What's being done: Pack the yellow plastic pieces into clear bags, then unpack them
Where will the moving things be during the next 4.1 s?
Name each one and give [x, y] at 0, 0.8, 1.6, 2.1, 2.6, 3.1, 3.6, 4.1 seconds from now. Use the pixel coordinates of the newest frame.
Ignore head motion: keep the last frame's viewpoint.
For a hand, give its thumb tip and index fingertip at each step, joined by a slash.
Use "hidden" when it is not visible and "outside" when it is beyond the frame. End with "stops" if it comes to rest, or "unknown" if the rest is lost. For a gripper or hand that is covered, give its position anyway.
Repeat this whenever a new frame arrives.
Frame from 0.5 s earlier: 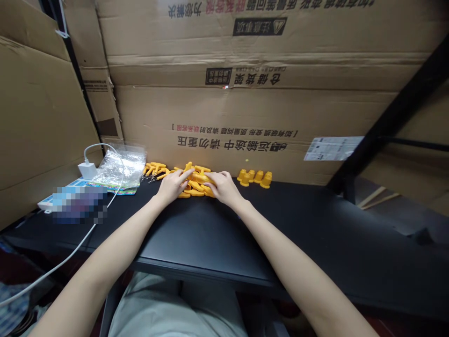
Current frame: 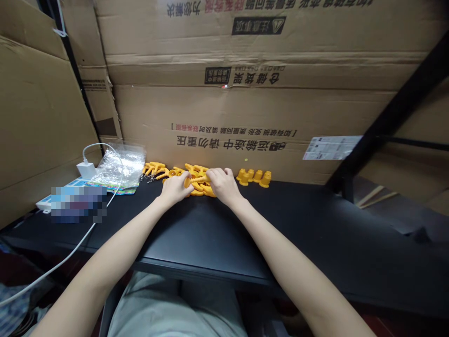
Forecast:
yellow T-handle corkscrew: [194, 180] [168, 166] [147, 162] [154, 163] [159, 165] [165, 166] hidden hidden
yellow plastic cap: hidden [261, 177] [253, 185] [250, 178] stops
yellow T-handle corkscrew with cap: hidden hidden hidden hidden hidden hidden [178, 169] [194, 162]
left hand: [190, 185]/[189, 177] [167, 172]/[166, 169] [151, 169]/[151, 162] unknown
right hand: [210, 177]/[206, 176] [258, 178]/[262, 174] [251, 186]/[248, 185] [240, 186]/[235, 182] [239, 187]/[236, 183] [239, 187]/[236, 185] [239, 187]/[235, 185] [210, 165]/[201, 171]

